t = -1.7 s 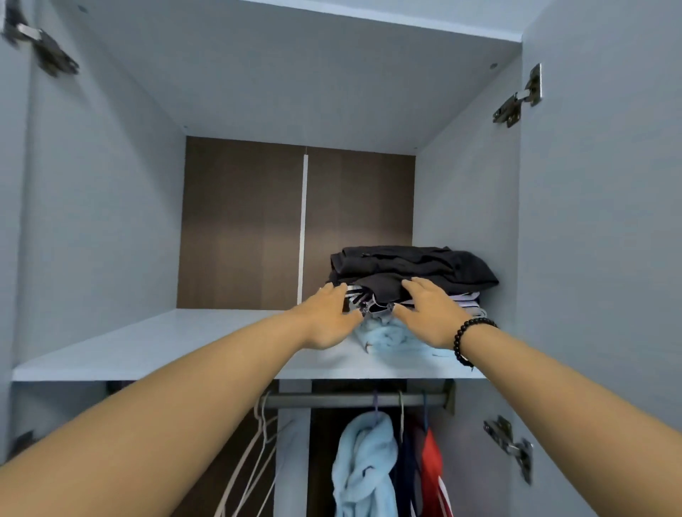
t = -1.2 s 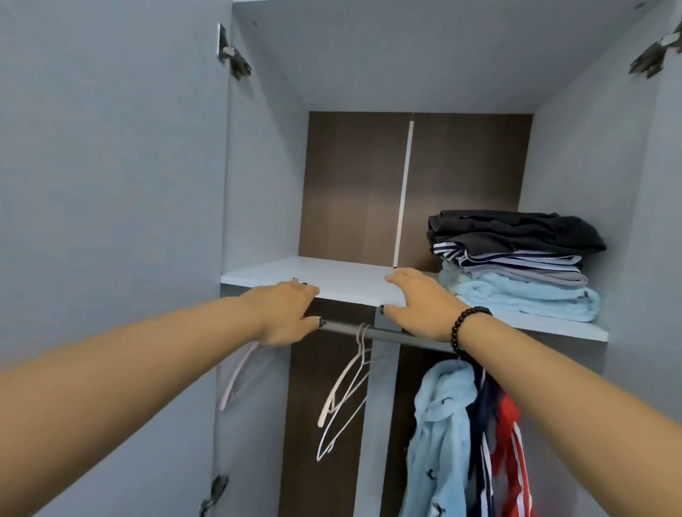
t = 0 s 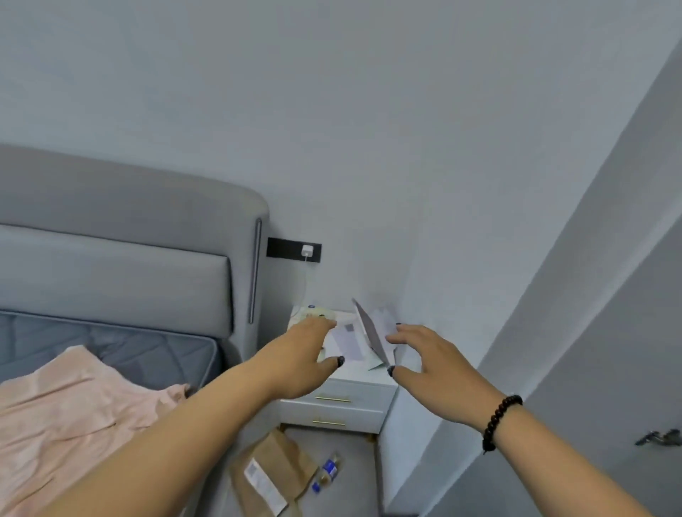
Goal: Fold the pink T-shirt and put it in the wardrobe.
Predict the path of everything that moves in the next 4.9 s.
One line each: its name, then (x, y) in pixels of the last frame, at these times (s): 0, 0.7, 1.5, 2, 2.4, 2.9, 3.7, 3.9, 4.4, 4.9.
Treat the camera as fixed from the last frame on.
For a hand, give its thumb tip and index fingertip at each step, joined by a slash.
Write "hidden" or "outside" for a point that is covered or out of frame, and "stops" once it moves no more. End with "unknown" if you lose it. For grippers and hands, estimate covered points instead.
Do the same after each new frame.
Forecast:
pink T-shirt: (69, 426) (69, 426) (60, 404) (51, 421) (59, 374) (111, 354) (175, 287) (176, 278) (100, 271) (161, 293)
left hand: (343, 353)/(337, 314) (174, 375)/(176, 354) (172, 387)/(183, 383) (159, 395)/(162, 396) (143, 337)/(145, 336) (140, 285)/(144, 283) (218, 291)/(208, 289) (210, 252)/(210, 252) (209, 192)/(205, 194) (157, 303)/(129, 308)
right hand: (389, 364)/(381, 333) (213, 365)/(210, 357) (201, 358)/(198, 355) (197, 364)/(196, 364) (175, 355)/(176, 350) (157, 313)/(161, 311) (264, 179)/(259, 186) (323, 204)/(319, 196) (221, 216)/(216, 210) (251, 152)/(253, 172)

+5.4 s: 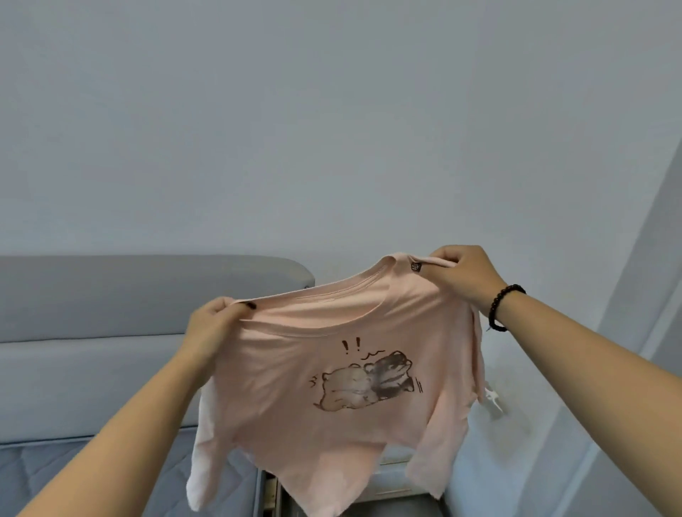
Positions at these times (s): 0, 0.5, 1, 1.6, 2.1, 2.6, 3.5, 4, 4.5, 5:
pink T-shirt: (341, 400) (312, 490) outside outside outside outside outside outside outside outside
left hand: (251, 307)/(252, 312) (208, 355)/(194, 340) outside outside (100, 405)/(86, 398) outside outside outside outside outside
right hand: (413, 267)/(421, 273) (436, 286)/(449, 299) (368, 436)/(408, 500) (236, 427)/(247, 453) (225, 379)/(223, 383) outside outside outside outside outside

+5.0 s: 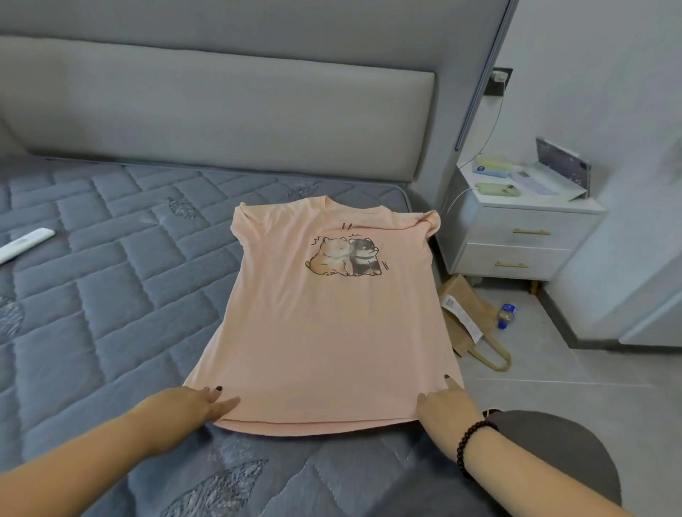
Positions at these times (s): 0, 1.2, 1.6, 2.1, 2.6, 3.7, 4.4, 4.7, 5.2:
pink T-shirt: (336, 309) (339, 284) (336, 292) (336, 292) (342, 285) (363, 281) (373, 284) (380, 280) (372, 279)
left hand: (187, 407)/(244, 393) (335, 281)/(332, 266) (336, 285)/(333, 265) (334, 282)/(331, 265) (340, 271)/(332, 264) (415, 224)/(416, 220) (411, 215)/(415, 223) (420, 208)/(430, 210) (402, 211)/(397, 217)
right hand: (438, 401)/(430, 402) (375, 258)/(375, 254) (387, 218)/(390, 217) (402, 213)/(410, 205) (445, 232)/(444, 232) (428, 262)/(430, 262) (426, 270)/(428, 264) (442, 262)/(446, 248) (424, 257)/(415, 241)

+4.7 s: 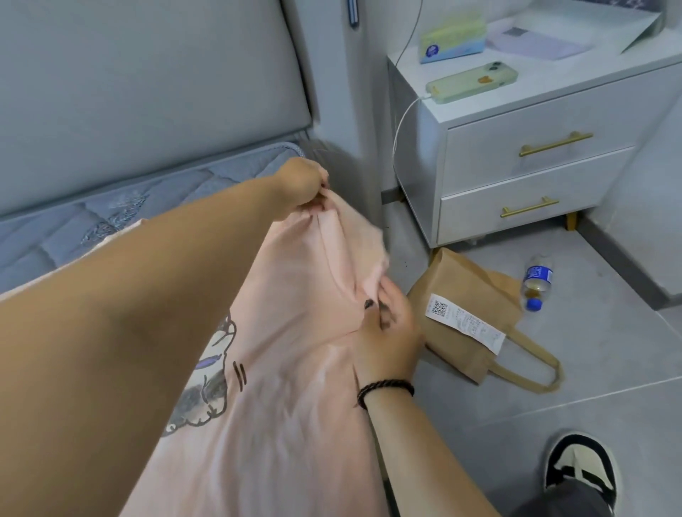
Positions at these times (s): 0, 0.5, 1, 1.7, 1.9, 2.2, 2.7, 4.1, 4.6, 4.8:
pink T-shirt: (229, 416) (200, 433) (169, 437) (154, 463) (125, 465) (82, 438) (34, 400) (113, 398) (109, 419) (113, 423)
left hand: (311, 186)/(329, 186) (268, 211)/(269, 222) (207, 246)/(212, 251) outside outside outside outside (25, 378)/(5, 336) outside/(39, 383) (25, 367)/(56, 371)
right hand: (374, 304)/(374, 272) (317, 328)/(290, 291) (301, 331)/(286, 325) (115, 398)/(110, 361) (109, 403)/(120, 362) (24, 370)/(27, 350) outside (96, 296)/(110, 265) (90, 350)/(105, 310) (99, 342)/(107, 308)

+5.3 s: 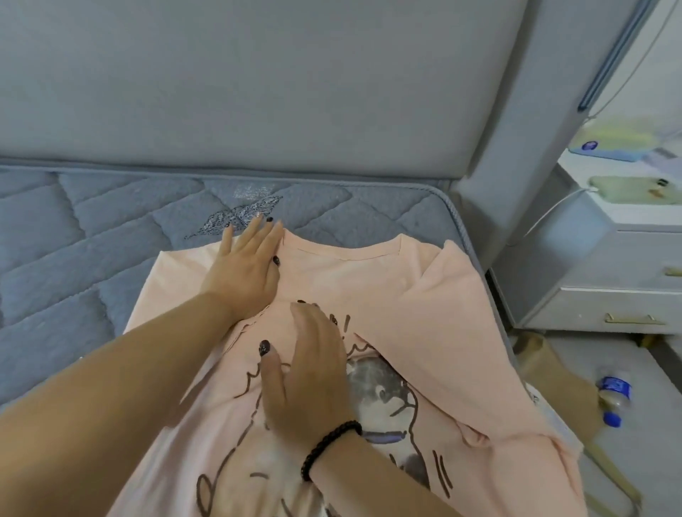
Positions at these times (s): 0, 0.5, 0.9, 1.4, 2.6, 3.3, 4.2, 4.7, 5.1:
pink T-shirt: (320, 437) (321, 447) (323, 462) outside hidden outside outside hidden hidden
left hand: (270, 262)/(275, 227) (262, 248)/(252, 232) (217, 268)/(204, 279) (220, 298)/(217, 301) unknown
right hand: (269, 350)/(291, 306) (401, 252)/(409, 242) (399, 248)/(399, 246) (440, 340)/(441, 340) unknown

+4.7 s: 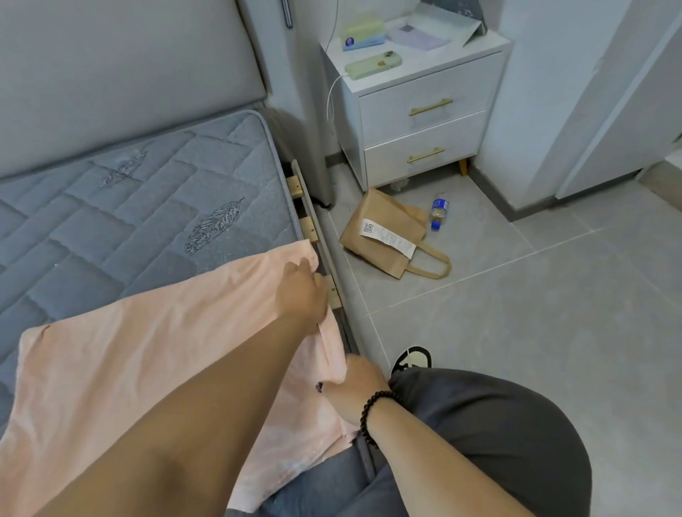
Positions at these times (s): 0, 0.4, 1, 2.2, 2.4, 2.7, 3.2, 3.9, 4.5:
pink T-shirt: (176, 373) (223, 370) (139, 422) (134, 424) (136, 426) (135, 448) (108, 447) (145, 361) (146, 363)
left hand: (312, 273)/(307, 266) (329, 235)/(330, 216) (112, 320)/(137, 299) (40, 494)/outside outside outside outside (48, 404)/(38, 406) (61, 422)/(68, 422)
right hand: (317, 380)/(334, 365) (383, 344)/(387, 349) (121, 418)/(138, 387) (213, 447)/(231, 426) (222, 467)/(233, 464) (262, 454)/(263, 452) (238, 418)/(230, 397) (229, 317)/(232, 315) (226, 333)/(232, 342)

